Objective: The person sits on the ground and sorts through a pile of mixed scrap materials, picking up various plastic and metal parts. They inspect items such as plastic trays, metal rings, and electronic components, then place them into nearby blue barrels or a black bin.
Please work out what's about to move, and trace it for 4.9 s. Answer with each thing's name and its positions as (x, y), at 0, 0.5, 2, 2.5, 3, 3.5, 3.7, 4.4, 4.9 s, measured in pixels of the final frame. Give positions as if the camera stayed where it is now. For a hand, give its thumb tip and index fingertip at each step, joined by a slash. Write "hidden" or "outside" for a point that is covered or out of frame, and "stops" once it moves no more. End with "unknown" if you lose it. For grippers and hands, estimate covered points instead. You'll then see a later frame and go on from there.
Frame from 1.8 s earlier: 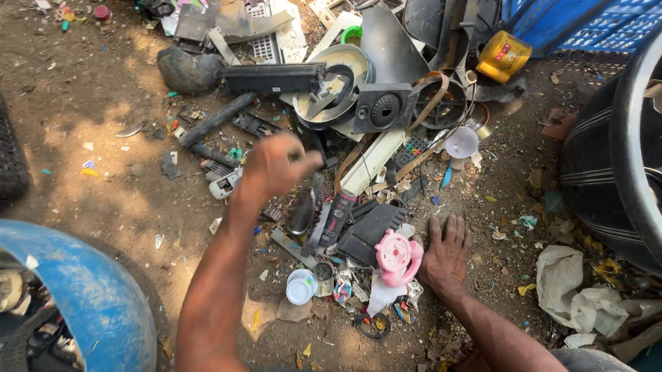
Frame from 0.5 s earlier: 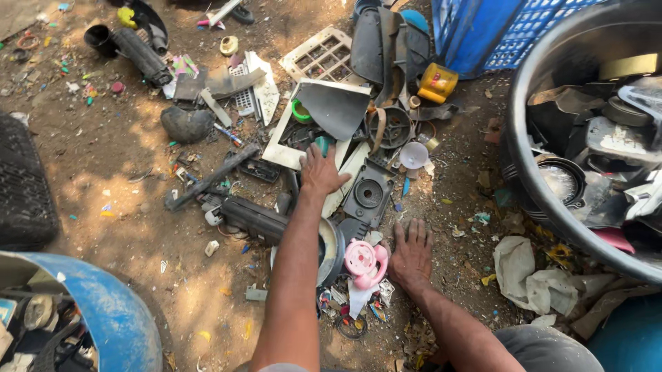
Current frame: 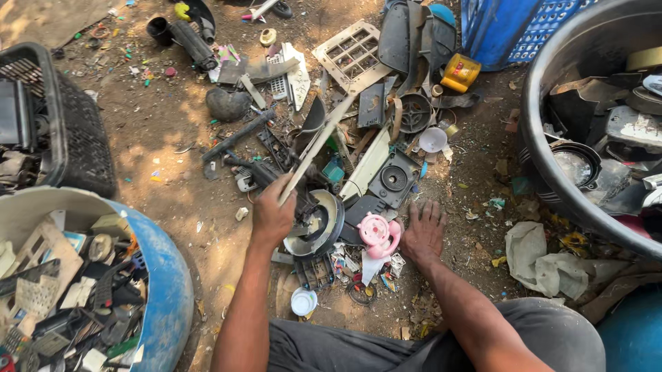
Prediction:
white rectangular plastic frame: (316, 147) (210, 179) (313, 190) (299, 204) outside outside stops
beige grid panel: (353, 57) (353, 57) (376, 162) (347, 246) outside outside stops
round cream and gray disc: (313, 223) (313, 223) (313, 223) (313, 223) (313, 223) (313, 223) (313, 223) (317, 234) (318, 251)
dark square plate with circular recess: (394, 178) (394, 178) (371, 207) (372, 201) (373, 194) stops
curved pot shard, striped outside and gray inside: (311, 121) (238, 140) stops
left hand: (291, 193)/(290, 176) (255, 252)/(258, 242) (300, 232)/(312, 225) (326, 266)/(321, 246) outside (238, 256)/(239, 243) (286, 248)/(288, 241) (320, 260)/(315, 250) (314, 280)/(323, 271)
right hand: (397, 217)/(414, 199) (403, 188)/(408, 178) (396, 222)/(401, 190) (333, 319)/(328, 291) (372, 251)/(375, 230) (364, 249)/(364, 233) (371, 237)/(373, 225) (347, 200)/(338, 188) (290, 226)/(296, 185)

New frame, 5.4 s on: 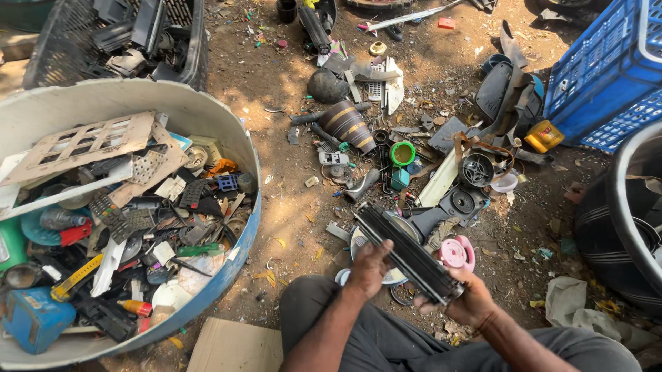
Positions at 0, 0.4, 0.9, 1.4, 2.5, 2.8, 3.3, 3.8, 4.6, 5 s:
black toner cartridge: (407, 253) (246, 95) (129, 53) hidden hidden hidden hidden hidden hidden hidden
round cream and gray disc: (381, 253) (381, 253) (380, 252) (371, 217) (422, 253) (272, 183) hidden hidden hidden hidden
dark square plate with circular recess: (462, 203) (462, 203) (462, 203) (462, 203) (462, 203) (462, 203) (465, 207) (383, 237) (397, 235) (409, 241)
black ribbed plastic panel: (428, 221) (428, 221) (428, 221) (428, 221) (428, 221) (428, 221) (428, 221) (425, 235) (404, 263) (403, 281)
left hand: (388, 244)/(384, 232) (245, 121)/(260, 123) (383, 270)/(370, 241) (361, 243)/(357, 234) (382, 239)/(389, 238) (278, 235)/(279, 212) (380, 240)/(374, 236) (378, 239)/(377, 231) (396, 244)/(391, 235) (395, 259)/(396, 242)
right hand: (449, 269)/(418, 261) (444, 250)/(432, 248) (425, 256)/(420, 251) (440, 265)/(435, 259) (436, 278)/(435, 272) (452, 258)/(468, 241) (468, 226)/(469, 225) (427, 231)/(438, 224) (402, 300)/(391, 287) (432, 274)/(431, 253)

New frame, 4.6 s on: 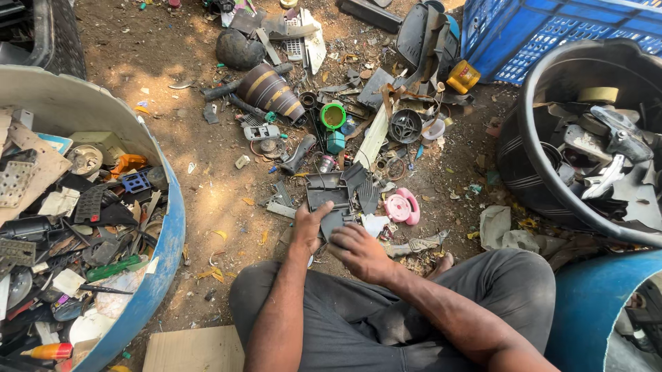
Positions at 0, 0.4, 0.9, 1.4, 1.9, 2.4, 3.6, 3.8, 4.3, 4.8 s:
dark square plate with circular recess: (327, 193) (341, 198) (369, 230) (354, 236) (389, 201) (280, 193) (306, 191) (299, 193) (284, 190) (247, 197)
black ribbed plastic panel: (333, 222) (335, 239) (347, 261) (359, 262) (371, 218) (301, 216) (329, 211) (320, 215) (308, 209) (275, 206)
small dark ridged fragment: (367, 196) (367, 196) (367, 196) (367, 196) (367, 196) (367, 196) (361, 199) (360, 199) (377, 172) hidden
left hand: (331, 202)/(325, 193) (332, 217)/(331, 200) (350, 242)/(354, 218) (305, 202)/(316, 201) (286, 194)/(250, 192) (283, 201)/(277, 201) (295, 194)/(309, 189) (294, 198)/(297, 188) (282, 195)/(283, 185) (258, 198)/(245, 191)
right hand: (344, 255)/(331, 246) (369, 223)/(366, 203) (367, 239)/(373, 216) (357, 244)/(361, 231) (392, 202)/(395, 198) (374, 206)/(376, 197) (356, 183)/(356, 168) (360, 189)/(358, 177) (383, 162)/(386, 154) (318, 227)/(328, 205)

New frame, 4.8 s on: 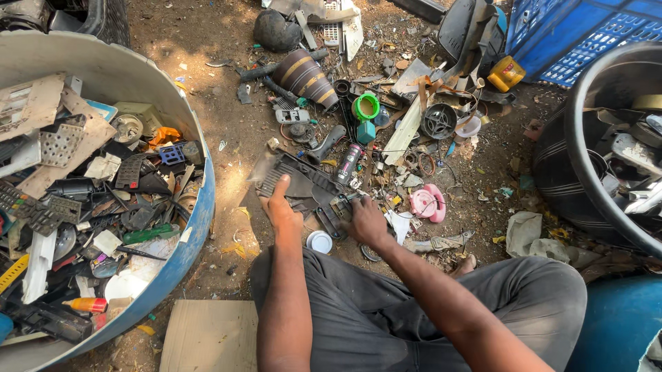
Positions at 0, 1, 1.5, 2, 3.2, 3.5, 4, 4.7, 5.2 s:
dark square plate with circular recess: (284, 176) (308, 174) (306, 185) (319, 199) (310, 185) (304, 184) (303, 189) hidden hidden
black ribbed plastic panel: (307, 188) (330, 194) (323, 206) (344, 215) (334, 201) (337, 193) (340, 203) hidden hidden
black gridded electronic casing: (335, 218) (416, 194) (430, 181) (420, 179) (399, 201) (371, 190) (140, 243) stops
left hand: (289, 179)/(277, 171) (311, 179)/(312, 176) (304, 192)/(306, 187) (324, 202)/(317, 192) (323, 189)/(294, 183) (316, 182)/(284, 191) (314, 191)/(297, 184) (281, 133)/(284, 132) (317, 170)/(314, 165)
right hand: (343, 214)/(356, 194) (420, 198)/(424, 185) (446, 184)/(444, 171) (433, 181)/(435, 165) (413, 201)/(413, 184) (396, 188)/(388, 167) (423, 208)/(419, 194) (400, 205)/(400, 193) (400, 226)/(397, 214)

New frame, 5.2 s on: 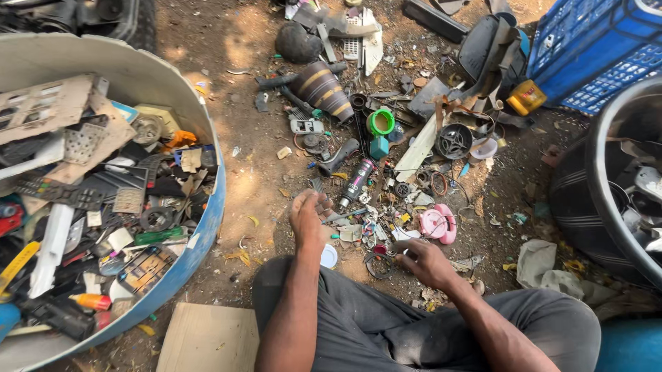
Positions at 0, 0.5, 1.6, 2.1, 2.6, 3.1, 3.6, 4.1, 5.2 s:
curved pot shard, striped outside and gray inside: (322, 91) (318, 89) (335, 192) (333, 194) (342, 199) (331, 191) stops
long curved gray plastic trim: (496, 60) (496, 60) (496, 60) (462, 83) (445, 129) (362, 218) (364, 255) outside hidden
left hand: (315, 196)/(313, 191) (328, 193)/(324, 189) (329, 201)/(325, 194) (328, 202)/(323, 198) (334, 203)/(328, 202) (344, 217)/(346, 207) (346, 226)/(350, 221) outside (336, 227)/(314, 207)
right hand: (397, 258)/(394, 245) (336, 139)/(342, 124) (467, 117)/(483, 114) (444, 131)/(462, 125) (454, 198)/(471, 180) (407, 258)/(400, 234) (410, 246)/(418, 224) (421, 231)/(428, 218) (407, 251)/(409, 241)

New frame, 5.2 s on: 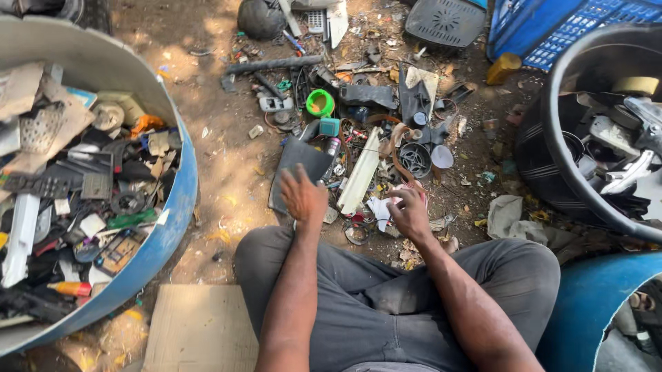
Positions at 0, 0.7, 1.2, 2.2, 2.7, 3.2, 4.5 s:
curved pot shard, striped outside and gray inside: (298, 170) (311, 160) (309, 160) (375, 195) (381, 207) stops
long cream plastic strip: (360, 173) (398, 188) (389, 192) (342, 170) (365, 192) (368, 194) (365, 198)
angular dark gray plastic cover: (414, 100) (414, 100) (414, 100) (414, 100) (423, 90) (466, 104) (610, 106)
dark rectangular plastic housing: (368, 96) (368, 96) (368, 96) (368, 96) (368, 96) (368, 96) (414, 82)
left hand: (318, 184)/(295, 165) (315, 178)/(291, 165) (306, 177)/(298, 175) (352, 176)/(344, 172) (368, 198)/(359, 188) (373, 196)/(363, 185) (372, 192)/(363, 183)
right hand: (389, 202)/(390, 193) (410, 211)/(403, 189) (400, 218)/(394, 196) (371, 204)/(380, 179) (416, 102)/(418, 114) (495, 103)/(490, 108) (440, 103)/(432, 102)

